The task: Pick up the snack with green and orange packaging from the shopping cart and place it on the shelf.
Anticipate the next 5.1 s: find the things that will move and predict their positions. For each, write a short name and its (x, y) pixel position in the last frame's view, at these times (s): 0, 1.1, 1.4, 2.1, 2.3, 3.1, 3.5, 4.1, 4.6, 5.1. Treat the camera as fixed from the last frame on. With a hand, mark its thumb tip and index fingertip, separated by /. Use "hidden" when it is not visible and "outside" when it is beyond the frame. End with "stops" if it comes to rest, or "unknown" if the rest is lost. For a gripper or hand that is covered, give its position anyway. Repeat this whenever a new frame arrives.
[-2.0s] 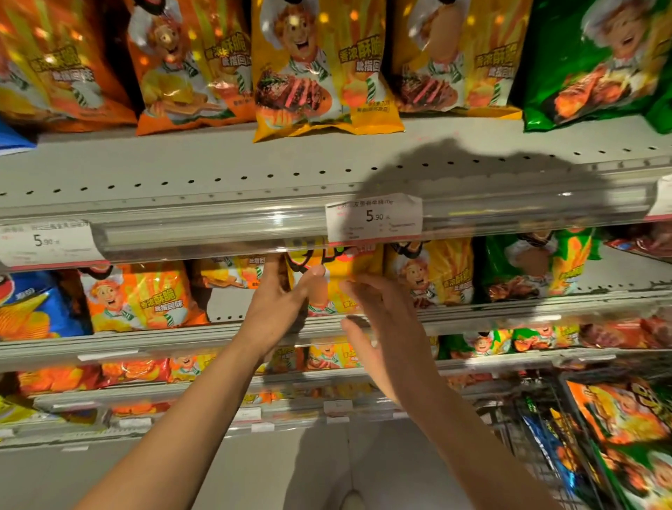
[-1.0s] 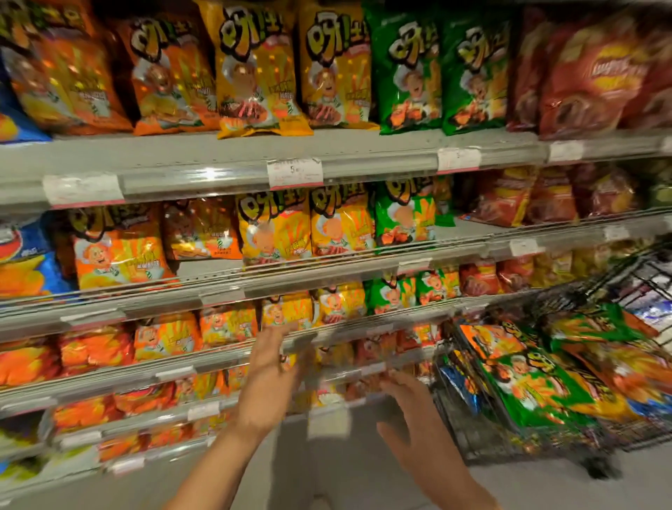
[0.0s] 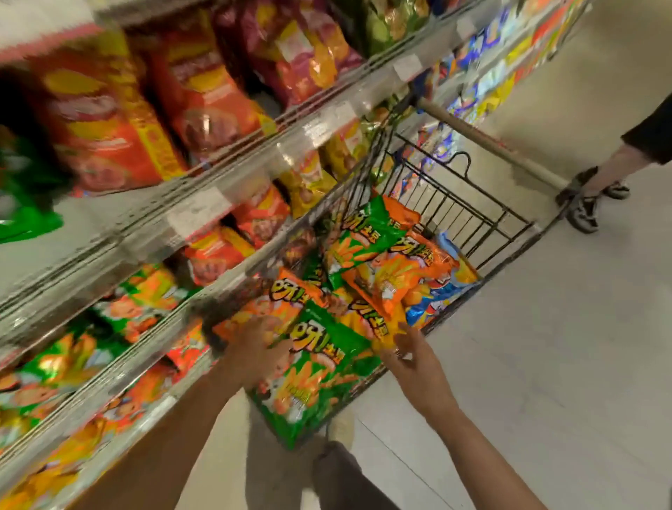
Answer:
green potato snack bag: (312, 370) (309, 350) (273, 382) outside outside outside outside (10, 220) outside outside
orange potato snack bag: (399, 273) (403, 277) (399, 278) outside outside (202, 224) (181, 217) (191, 224) (169, 232) outside
left hand: (293, 340)/(280, 323) (309, 336)/(304, 323) (270, 380)/(255, 363) outside outside outside outside outside (55, 245)/(12, 212) outside
right hand: (383, 346)/(397, 320) (400, 277)/(410, 280) (390, 290)/(404, 278) outside/(252, 494) outside (208, 232)/(221, 192) (188, 214)/(194, 179) (199, 222)/(202, 186) (180, 241)/(183, 207) outside

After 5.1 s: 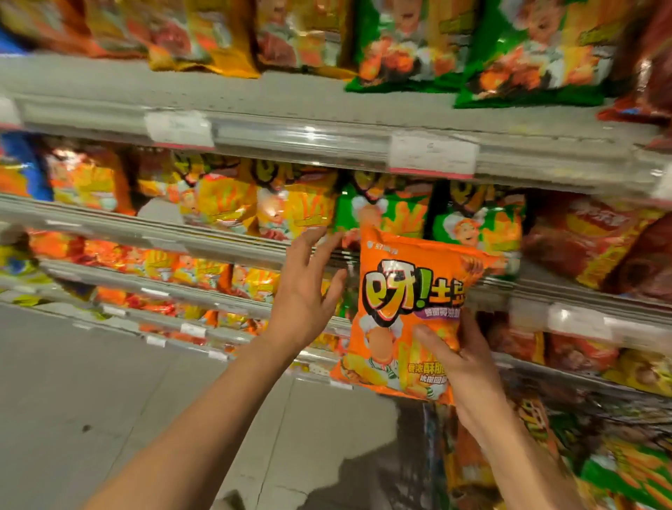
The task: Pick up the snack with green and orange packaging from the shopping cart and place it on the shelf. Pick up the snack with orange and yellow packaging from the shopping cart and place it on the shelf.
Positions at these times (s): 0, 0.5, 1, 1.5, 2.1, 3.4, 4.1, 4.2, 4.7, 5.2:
orange potato snack bag: (412, 313) (148, 295) (116, 201) (138, 177) (136, 188) (145, 176) stops
left hand: (340, 270)/(336, 236) (106, 261)/(99, 227) (20, 246)/(20, 214) (8, 233)/(10, 202) (82, 179)/(80, 157) (121, 207)/(117, 159) (426, 480)/(459, 443) (459, 492)/(492, 459) (514, 433)/(526, 407) (528, 437)/(535, 395)
right hand: (412, 330)/(430, 297) (130, 298)/(167, 273) (87, 174)/(147, 170) (128, 151)/(150, 147) (136, 157)/(165, 151) (129, 237)/(151, 193) outside outside outside outside

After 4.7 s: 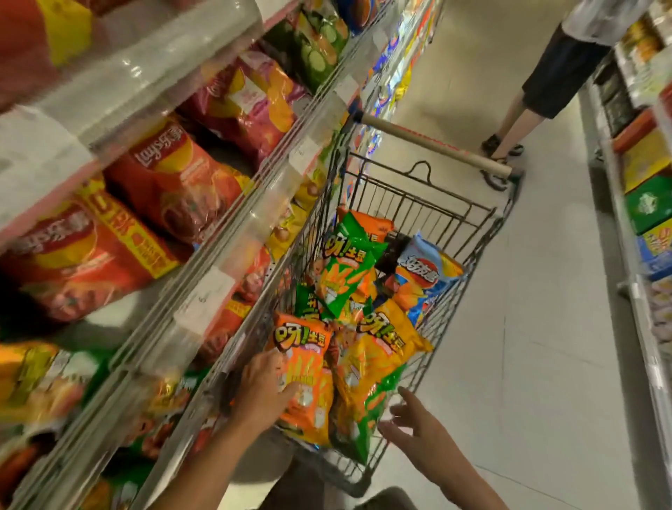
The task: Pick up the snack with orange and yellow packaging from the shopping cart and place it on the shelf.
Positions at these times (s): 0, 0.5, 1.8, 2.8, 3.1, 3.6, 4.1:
orange potato snack bag: (299, 368) (297, 367) (305, 394) hidden hidden hidden hidden
yellow potato snack bag: (376, 352) (378, 347) (366, 338) outside hidden hidden hidden
left hand: (299, 378)/(282, 348) (306, 348)/(278, 318) (327, 399)/(279, 390) unknown
right hand: (377, 420)/(394, 383) (372, 358)/(378, 353) (383, 343)/(382, 327) unknown

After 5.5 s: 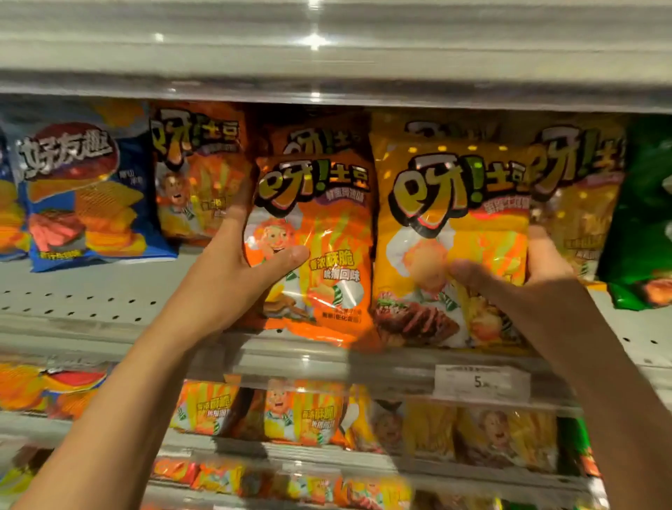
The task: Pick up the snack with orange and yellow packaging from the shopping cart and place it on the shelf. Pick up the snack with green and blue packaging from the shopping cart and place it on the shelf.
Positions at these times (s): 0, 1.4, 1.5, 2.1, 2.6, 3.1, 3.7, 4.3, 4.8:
orange potato snack bag: (311, 247) hidden hidden hidden hidden hidden hidden hidden (279, 259)
left hand: (303, 247)/(263, 185) outside outside outside outside outside outside outside outside

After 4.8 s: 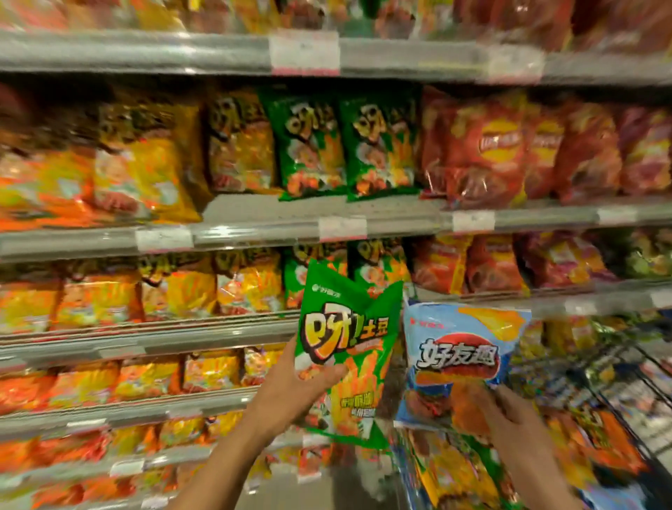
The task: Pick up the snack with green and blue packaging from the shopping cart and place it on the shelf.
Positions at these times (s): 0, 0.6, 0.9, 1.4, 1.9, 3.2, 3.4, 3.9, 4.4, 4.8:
green potato snack bag: (344, 354) (336, 173) (329, 149) (318, 154) stops
blue chip bag: (460, 366) (437, 238) (425, 203) (427, 189) (393, 196) outside outside outside outside outside
left hand: (345, 367)/(330, 333) (342, 184)/(323, 181) (335, 145)/(317, 159) (330, 159)/(309, 166) (297, 186)/(266, 157) outside outside outside outside outside
right hand: (472, 389)/(476, 410) (458, 235)/(462, 267) (441, 200)/(453, 229) (437, 195)/(446, 216) (404, 203)/(421, 229) outside outside outside outside outside

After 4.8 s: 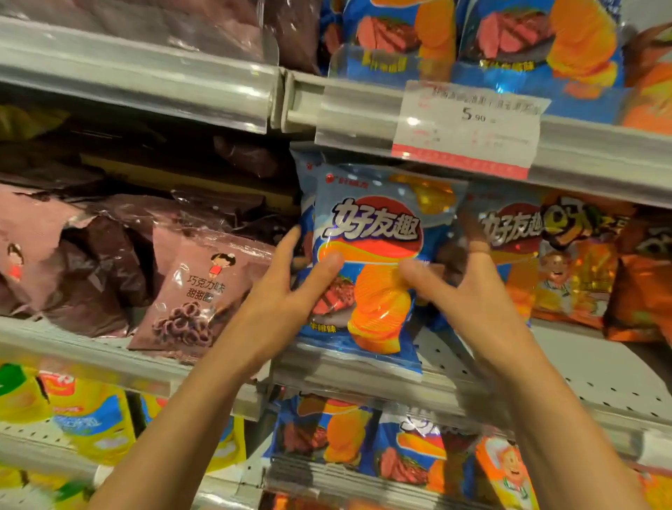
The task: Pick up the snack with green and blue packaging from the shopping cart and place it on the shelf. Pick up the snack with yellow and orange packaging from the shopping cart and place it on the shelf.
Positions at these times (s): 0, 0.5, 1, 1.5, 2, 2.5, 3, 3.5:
blue chip bag: (373, 263) (379, 266) (471, 296) hidden hidden hidden hidden hidden
left hand: (338, 260)/(306, 222) (351, 268)/(307, 225) (665, 437)/(626, 346) outside outside outside outside outside
right hand: (396, 264)/(435, 214) (395, 312)/(427, 258) outside outside unknown

